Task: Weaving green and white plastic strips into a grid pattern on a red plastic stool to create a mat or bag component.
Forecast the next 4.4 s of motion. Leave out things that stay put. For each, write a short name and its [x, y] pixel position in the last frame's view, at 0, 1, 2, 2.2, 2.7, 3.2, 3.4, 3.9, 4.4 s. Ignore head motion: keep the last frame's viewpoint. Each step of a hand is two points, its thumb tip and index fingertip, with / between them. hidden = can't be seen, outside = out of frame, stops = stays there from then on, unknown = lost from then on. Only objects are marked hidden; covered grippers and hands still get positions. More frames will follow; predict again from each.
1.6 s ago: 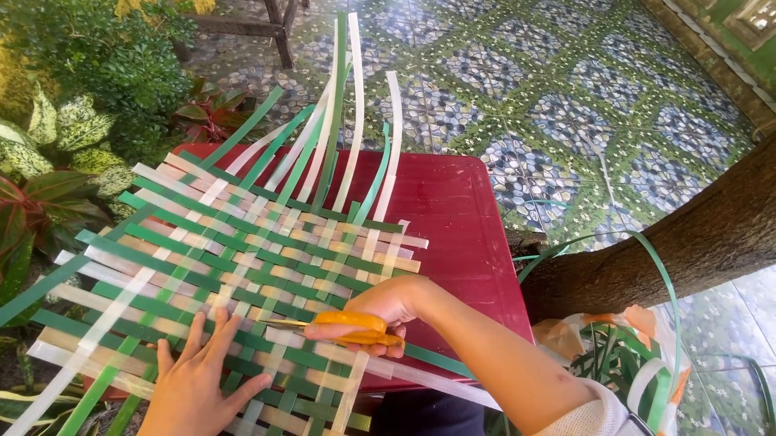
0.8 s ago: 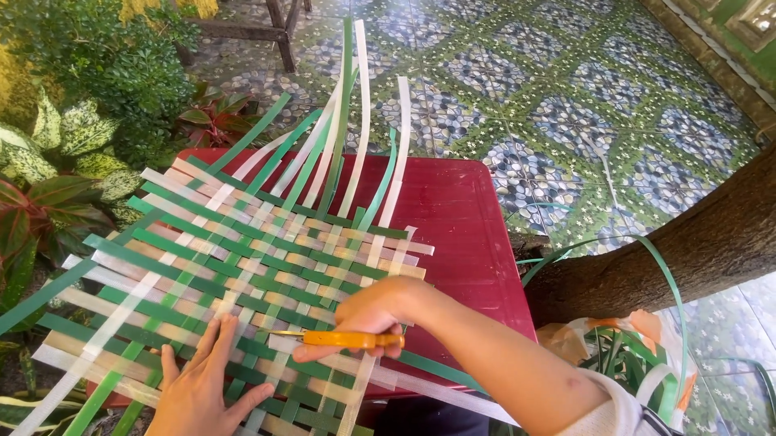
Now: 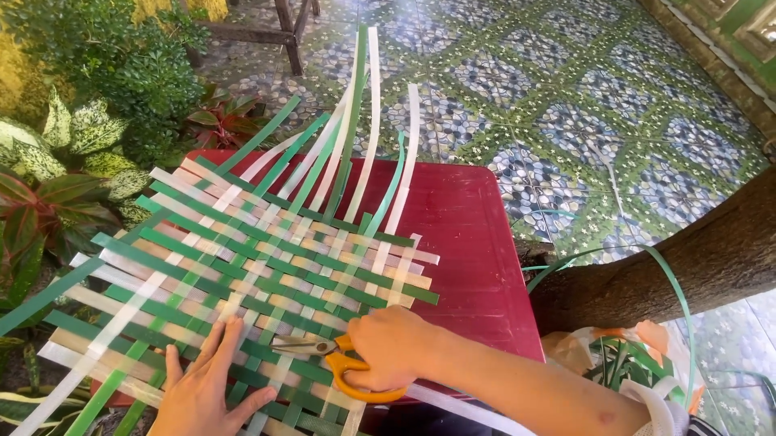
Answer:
orange-handled scissors: [338, 358] [334, 360] [335, 354] [337, 352] [336, 359] [338, 358] [339, 358] [343, 350] [458, 218]
left hand: [272, 387]/[238, 313] [271, 387]/[238, 314] [274, 386]/[250, 323] [275, 387]/[257, 330] [294, 385]/[256, 336] [296, 375]/[258, 335] [278, 353]/[261, 335] [267, 341]/[257, 344] [267, 338]/[256, 343]
right hand: [339, 373]/[371, 358] [339, 385]/[366, 347] [319, 370]/[371, 371] [320, 363]/[374, 369] [331, 385]/[372, 370] [332, 386]/[371, 370] [333, 386]/[373, 368] [325, 372]/[379, 369] [452, 231]/[472, 235]

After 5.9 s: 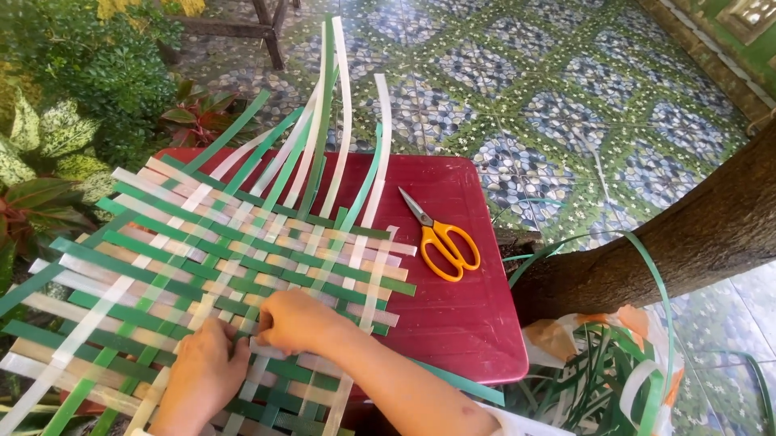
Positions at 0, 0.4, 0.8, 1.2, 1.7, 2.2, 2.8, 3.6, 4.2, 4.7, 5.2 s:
white plastic strip: [515, 421] [515, 421] [515, 421] [515, 421] [439, 398] [447, 399] [434, 389] [485, 339] [433, 336] [375, 313] [364, 310]
left hand: [243, 342]/[231, 346] [245, 340]/[230, 349] [254, 341]/[233, 346] [249, 342]/[239, 348] [245, 346]/[234, 335] [211, 337]/[232, 330] [257, 370]/[232, 312] [256, 368]/[236, 309] [258, 359]/[229, 307] stops
right hand: [255, 342]/[264, 346] [256, 342]/[273, 340] [261, 339]/[272, 335] [358, 348]/[366, 344] [411, 403]/[431, 399] [416, 396]/[428, 393] [411, 391]/[425, 388] [537, 381]/[534, 381] [410, 326]/[405, 342] [361, 313]/[365, 315] [356, 320]/[378, 339]

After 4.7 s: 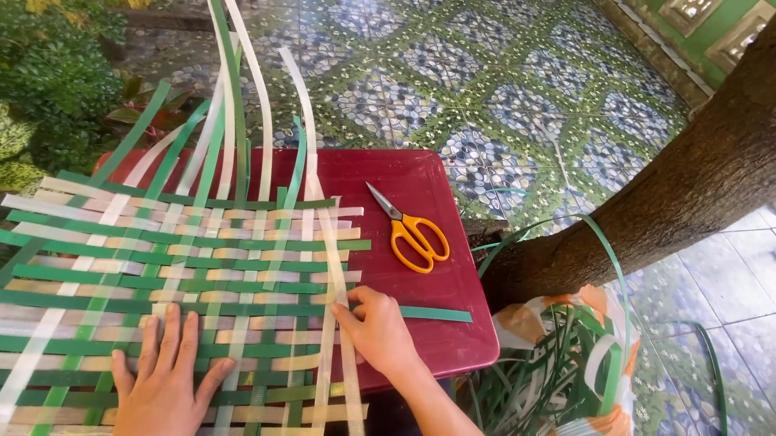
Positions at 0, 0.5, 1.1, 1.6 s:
right hand: [334, 307]/[338, 309] [329, 314]/[351, 331] [330, 315]/[347, 333] [331, 316]/[321, 309]

